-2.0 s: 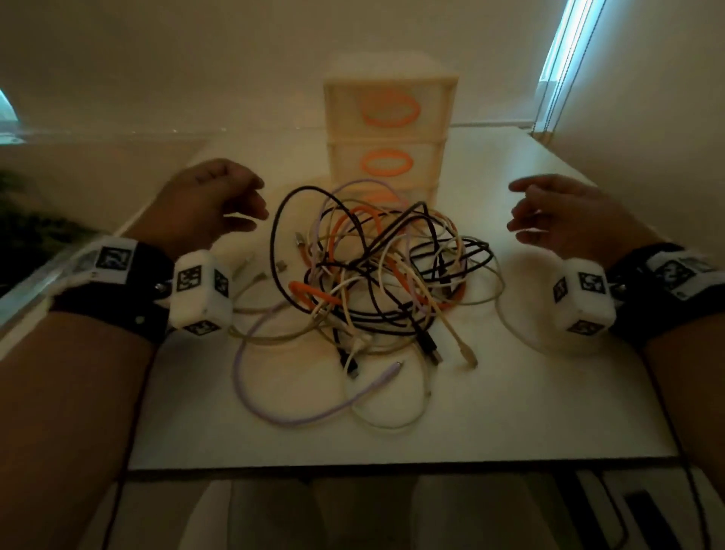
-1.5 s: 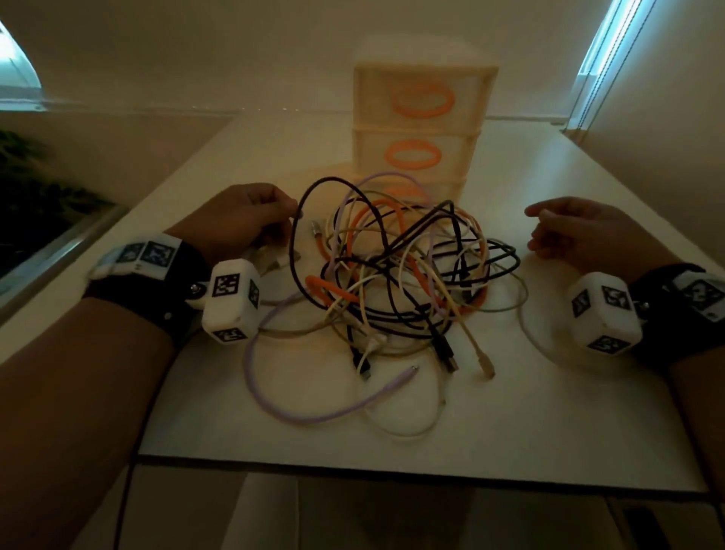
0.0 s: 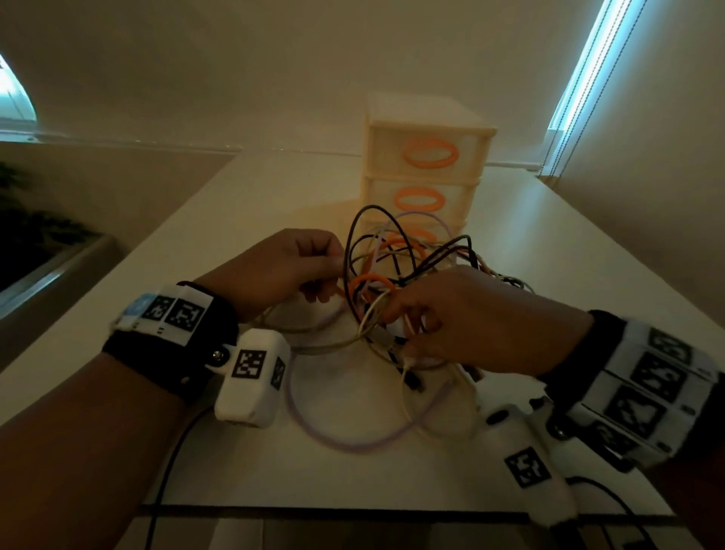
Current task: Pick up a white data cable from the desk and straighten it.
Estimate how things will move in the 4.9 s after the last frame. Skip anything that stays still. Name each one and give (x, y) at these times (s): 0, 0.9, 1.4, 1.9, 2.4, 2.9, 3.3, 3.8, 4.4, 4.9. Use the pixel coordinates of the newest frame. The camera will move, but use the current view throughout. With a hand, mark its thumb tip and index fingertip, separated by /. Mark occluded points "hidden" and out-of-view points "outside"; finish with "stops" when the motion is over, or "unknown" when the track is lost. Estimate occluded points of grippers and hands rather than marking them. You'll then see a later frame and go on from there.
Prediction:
white USB cable: (391, 342) (398, 357) (402, 324) (459, 254) (399, 182) (344, 213) (337, 207) (325, 213) (345, 254) (318, 206)
tangled pile of multicolored cables: (397, 284) (397, 284) (397, 284) (397, 284) (397, 284) (397, 284) (397, 284) (397, 284) (420, 308) (432, 297)
left hand: (341, 262)/(340, 279) (349, 254)/(348, 276) (347, 264)/(348, 280) (326, 245)/(328, 259) (403, 153)/(418, 169) (292, 125)/(345, 152) (267, 102)/(313, 129) (268, 107)/(315, 127) (360, 159)/(404, 153) (280, 128)/(331, 126)
right hand: (400, 348)/(375, 320) (393, 381)/(422, 378) (407, 322)/(431, 335) (448, 200)/(430, 192) (401, 192)/(399, 187) (378, 237)/(366, 268) (385, 256)/(386, 289) (381, 247)/(380, 271) (396, 188)/(392, 205) (345, 248)/(345, 241)

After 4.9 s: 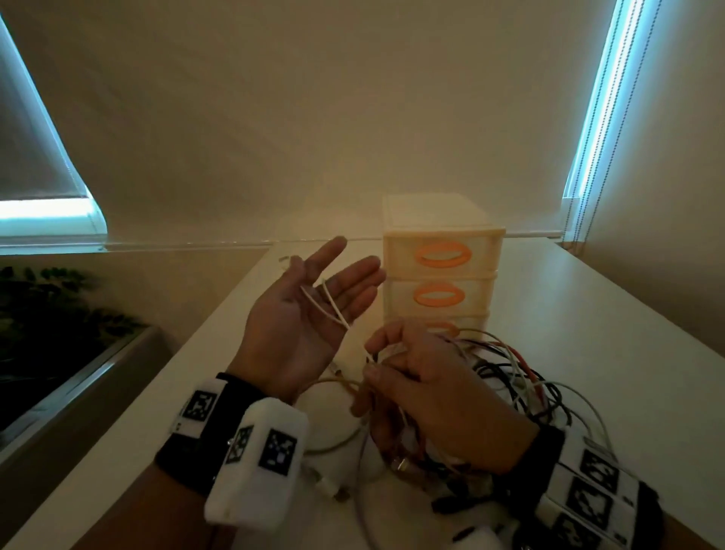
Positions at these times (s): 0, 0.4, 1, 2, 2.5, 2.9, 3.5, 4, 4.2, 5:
white USB cable: (340, 320) (345, 336) (342, 332) (331, 337) (343, 344) (392, 326) (365, 352) (335, 334) (346, 338) (372, 355)
tangled pile of multicolored cables: (459, 414) (461, 401) (463, 398) (452, 408) (456, 407) (460, 417) (458, 418) (434, 398) (453, 408) (453, 408)
left hand: (304, 254)/(349, 246) (328, 266)/(382, 266) (286, 258)/(320, 259) (267, 240)/(285, 268) (294, 237)/(316, 276) (363, 274)/(382, 333) (320, 265)/(333, 290) (276, 249)/(291, 270) (295, 250)/(314, 274) (386, 295)/(415, 309)
right hand: (366, 366)/(366, 357) (389, 342)/(391, 353) (389, 378)/(385, 373) (403, 364)/(404, 356) (409, 335)/(415, 359) (388, 345)/(376, 340) (381, 374)/(385, 364) (440, 352)/(433, 342) (369, 364)/(357, 324) (419, 311)/(418, 322)

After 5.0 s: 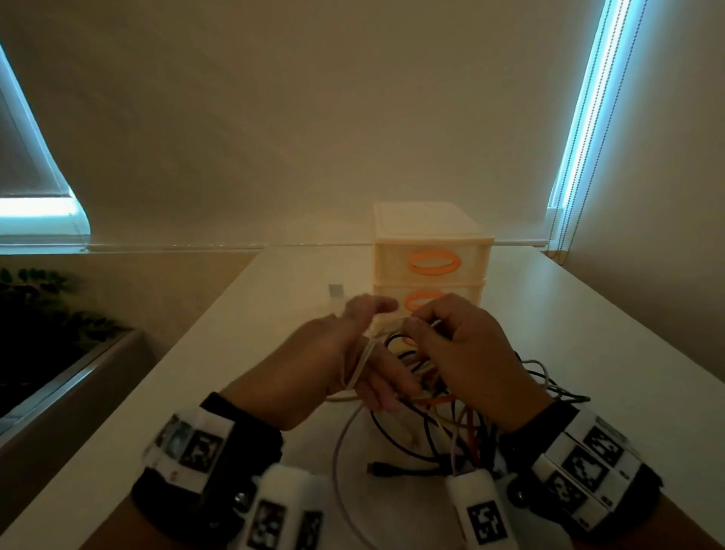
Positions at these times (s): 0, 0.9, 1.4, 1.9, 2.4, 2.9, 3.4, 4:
white USB cable: (362, 363) (357, 356) (346, 346) (299, 314) (368, 359) (342, 333) (304, 322) (292, 315)
tangled pile of multicolored cables: (447, 414) (414, 414) (415, 408) (418, 409) (436, 418) (412, 413) (417, 404) (422, 409)
left hand: (377, 303)/(405, 316) (319, 279)/(335, 278) (309, 266)/(327, 265) (240, 232)/(245, 215) (382, 308)/(407, 308) (312, 278)/(332, 271) (248, 250)/(253, 242) (244, 230)/(251, 209)
right hand: (409, 318)/(408, 330) (376, 415)/(371, 348) (383, 382)/(384, 310) (395, 350)/(398, 371) (389, 348)/(386, 356) (384, 369)/(401, 369) (414, 372)/(432, 371) (404, 347)/(409, 370)

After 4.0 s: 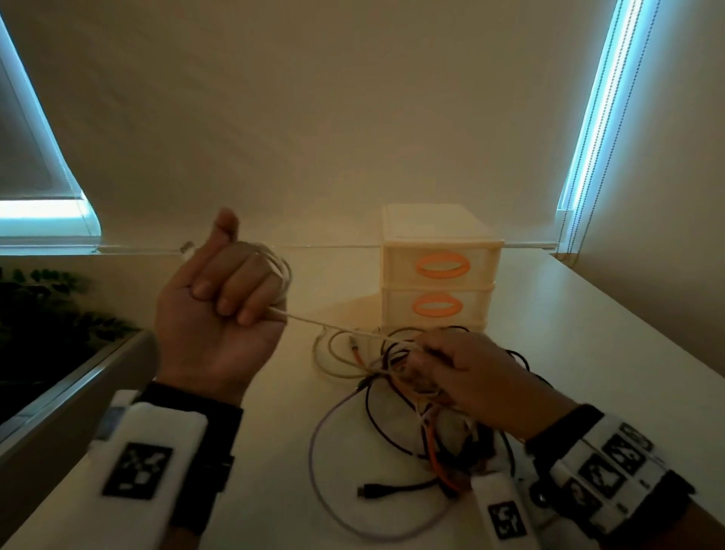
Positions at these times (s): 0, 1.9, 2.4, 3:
tangled pile of multicolored cables: (431, 414) (451, 410) stops

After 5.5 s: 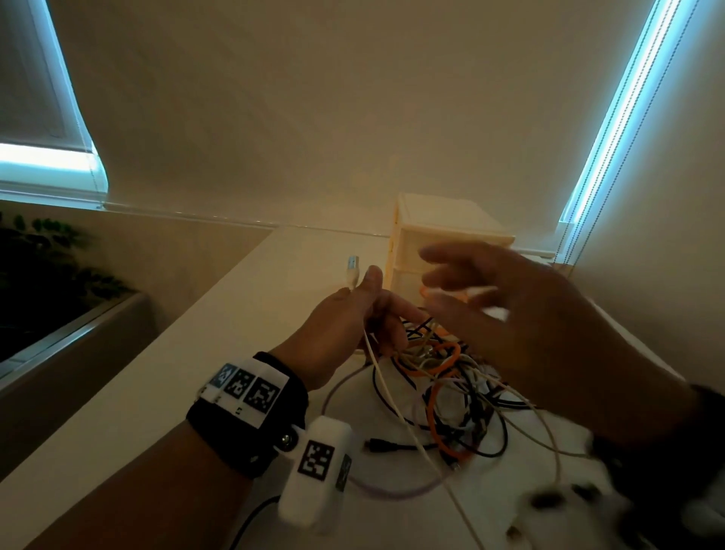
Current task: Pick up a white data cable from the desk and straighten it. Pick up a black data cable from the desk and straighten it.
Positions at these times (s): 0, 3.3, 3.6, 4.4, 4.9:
white USB cable: hidden hidden (304, 364) (320, 370) (360, 378)
black USB cable: hidden hidden hidden (485, 256) (407, 297)
tangled pile of multicolored cables: (447, 391) (447, 391) (447, 391) (464, 326) (465, 359)

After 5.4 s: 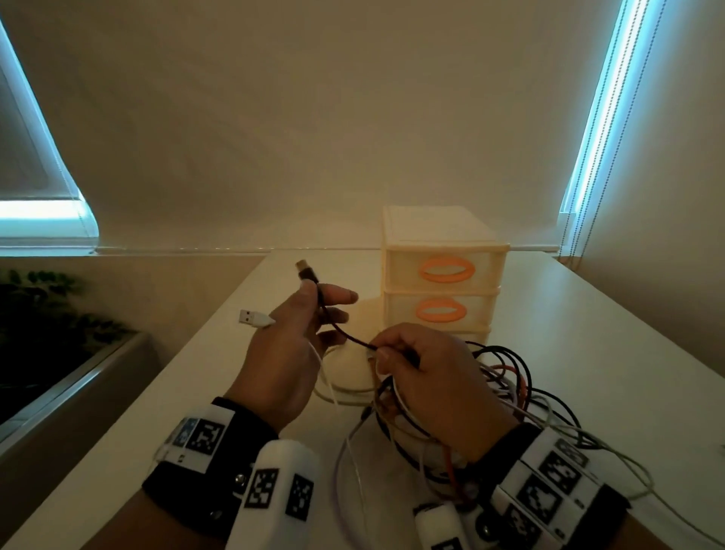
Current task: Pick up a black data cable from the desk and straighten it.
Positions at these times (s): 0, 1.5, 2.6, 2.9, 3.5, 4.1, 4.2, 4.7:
white USB cable: (334, 397) (328, 404) (271, 374) (312, 381) (297, 388) (327, 400) (334, 404) (327, 425)
black USB cable: (353, 339) (343, 334) (368, 327) (363, 346) (364, 340) (387, 328) (385, 321) (381, 331)
tangled pile of multicolored cables: (453, 408) (432, 410) (433, 380) (429, 399) stops
left hand: (310, 287)/(347, 306) (306, 281)/(331, 316) (226, 251)/(240, 279) (293, 269)/(303, 301) (277, 258)/(286, 288) (353, 292)/(355, 340) (346, 291)/(365, 324) (345, 298)/(351, 331)
right hand: (383, 349)/(370, 345) (358, 356)/(356, 332) (511, 294)/(506, 277) (442, 313)/(431, 293) (402, 342)/(404, 355) (401, 330)/(392, 329) (403, 329)/(385, 315) (432, 332)/(417, 323)

